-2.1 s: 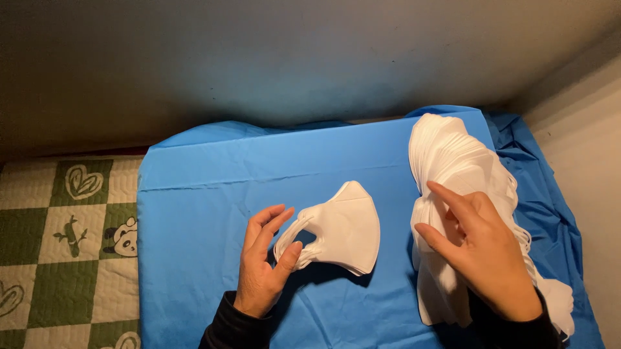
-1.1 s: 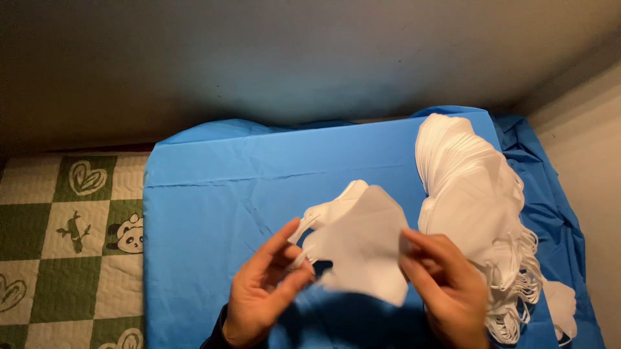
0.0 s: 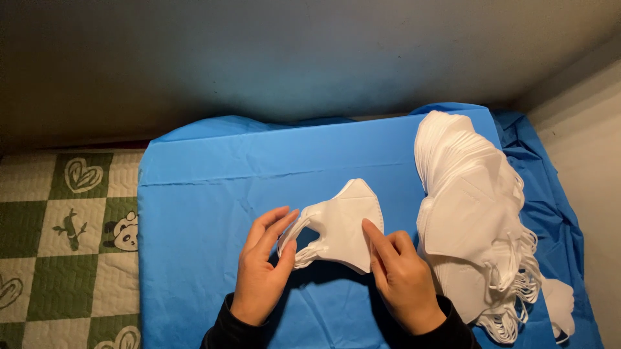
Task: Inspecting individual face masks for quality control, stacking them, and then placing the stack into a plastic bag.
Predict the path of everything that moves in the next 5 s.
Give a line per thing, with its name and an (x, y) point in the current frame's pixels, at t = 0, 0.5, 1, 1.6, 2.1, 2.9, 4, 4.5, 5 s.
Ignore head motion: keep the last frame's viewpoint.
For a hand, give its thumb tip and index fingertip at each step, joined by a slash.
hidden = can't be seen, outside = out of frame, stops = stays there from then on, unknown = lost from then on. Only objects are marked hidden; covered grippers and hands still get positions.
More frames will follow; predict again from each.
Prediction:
stack of white face masks: (346, 231) (346, 231) (346, 231) (346, 231) (346, 231) (350, 296) (340, 298) (347, 298) (342, 296)
white folded face mask: (466, 215) (466, 215) (479, 212) (368, 242) (358, 229) hidden hidden hidden hidden
left hand: (291, 242)/(295, 215) (303, 247)/(297, 213) (304, 246)/(297, 212) (307, 274)/(285, 209) (304, 220)/(299, 187) (323, 298)/(340, 274) (324, 302)/(341, 272) (320, 302)/(332, 267) (328, 307)/(333, 281)
right hand: (375, 247)/(368, 224) (418, 236)/(449, 191) (466, 231)/(466, 192) (397, 267)/(403, 235) (371, 246)/(379, 216) (369, 299)/(382, 248) (369, 327)/(367, 285) (361, 326)/(377, 271) (353, 305)/(365, 247)

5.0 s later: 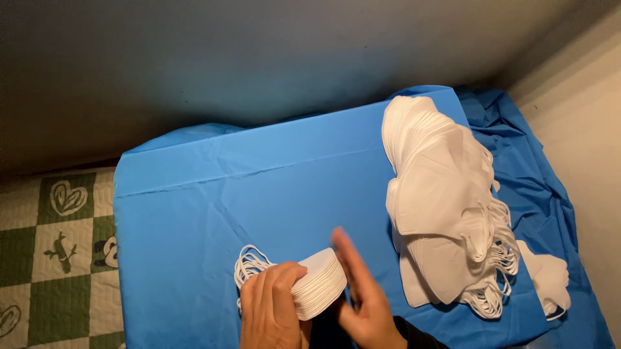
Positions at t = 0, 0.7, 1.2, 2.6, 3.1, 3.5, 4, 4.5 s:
stack of white face masks: (312, 284) (313, 289) (311, 287) (335, 265) stops
clear plastic bag: hidden hidden hidden hidden hidden hidden (283, 250) (226, 202)
left hand: (297, 296)/(303, 270) (298, 298)/(303, 275) (293, 299)/(303, 277) (266, 283)/(262, 251) (265, 281)/(261, 254) (238, 329)/(258, 262) (231, 273)/(236, 253) (248, 266)/(261, 255)
right hand: (330, 293)/(338, 235) (344, 309)/(345, 250) (341, 297)/(335, 240) unknown

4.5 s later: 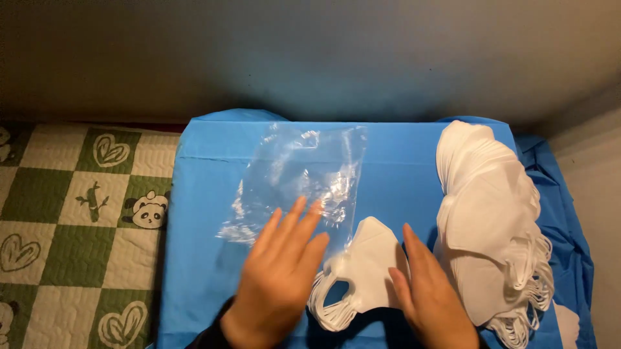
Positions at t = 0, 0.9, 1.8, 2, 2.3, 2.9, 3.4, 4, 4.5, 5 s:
stack of white face masks: (370, 269) (360, 288) (340, 283) (339, 281) (339, 271) (333, 261) (322, 247) (331, 229) (331, 223) (313, 222)
clear plastic bag: (299, 186) (311, 179) (328, 201) (322, 199) (324, 192) (325, 195) (319, 193) (318, 197) (306, 203) (292, 221)
left hand: (312, 250)/(320, 242) (276, 193)/(293, 187) (318, 241)/(317, 239) (319, 248)/(316, 242) (319, 253)/(269, 196) (317, 250)/(315, 234) (300, 237)/(308, 242) (301, 244)/(304, 237) (314, 266)/(323, 263) (321, 295)/(334, 289)
right hand: (393, 273)/(407, 231) (386, 288)/(384, 263) (357, 274)/(343, 247) (356, 268)/(348, 235) (357, 263)/(362, 221) (346, 300)/(341, 249) (342, 255)/(325, 236) (354, 240)/(314, 220) (365, 241)/(316, 215) (323, 238)/(290, 216)

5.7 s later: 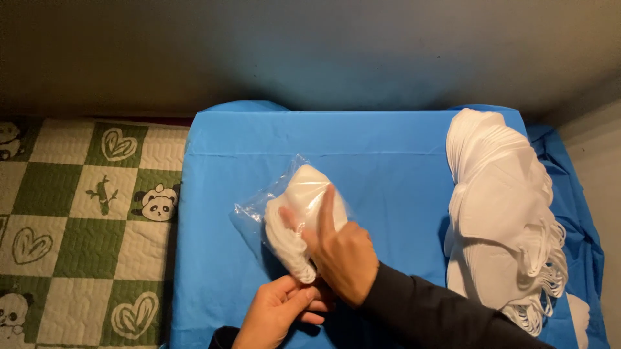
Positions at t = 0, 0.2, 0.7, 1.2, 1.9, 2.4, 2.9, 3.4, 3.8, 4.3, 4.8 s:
stack of white face masks: (306, 211) (305, 213) (326, 225) (322, 220) (322, 219) (329, 217) (324, 215) (328, 213) (337, 218) stops
clear plastic bag: (294, 213) (294, 215) (317, 231) (316, 224) (319, 223) (324, 222) (320, 221) (325, 219) (333, 227) (333, 229) (334, 220)
left hand: (314, 289)/(322, 283) (317, 291)/(323, 290) (272, 272)/(268, 258) (314, 272)/(308, 243) (329, 262)/(292, 213) (313, 230)/(298, 192) (311, 264)/(292, 237) (297, 245)/(295, 247) (298, 244)/(300, 263) (312, 269)/(316, 262) (309, 265)/(304, 261)
right hand: (321, 235)/(279, 213) (307, 242)/(276, 226) (358, 268)/(337, 244) (327, 267)/(328, 251) (335, 265)/(330, 249) (335, 260)/(333, 250) (332, 263)/(336, 247) (329, 308)/(318, 288) (348, 313)/(336, 297) (376, 289)/(356, 267) (373, 261)/(367, 258)

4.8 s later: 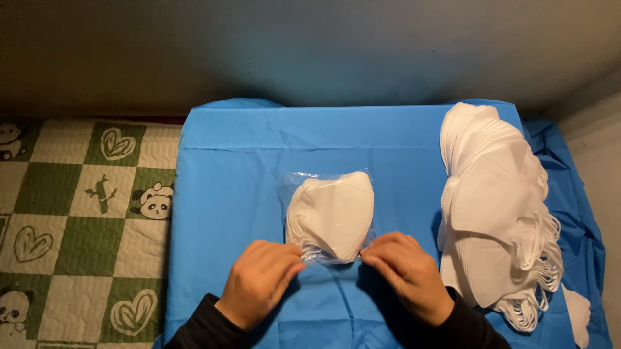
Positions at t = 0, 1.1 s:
stack of white face masks: (332, 216) (314, 243)
clear plastic bag: (329, 219) (310, 245)
left hand: (303, 264)/(298, 261) (303, 282)/(314, 252)
right hand: (369, 260)/(363, 257) (357, 269)/(358, 264)

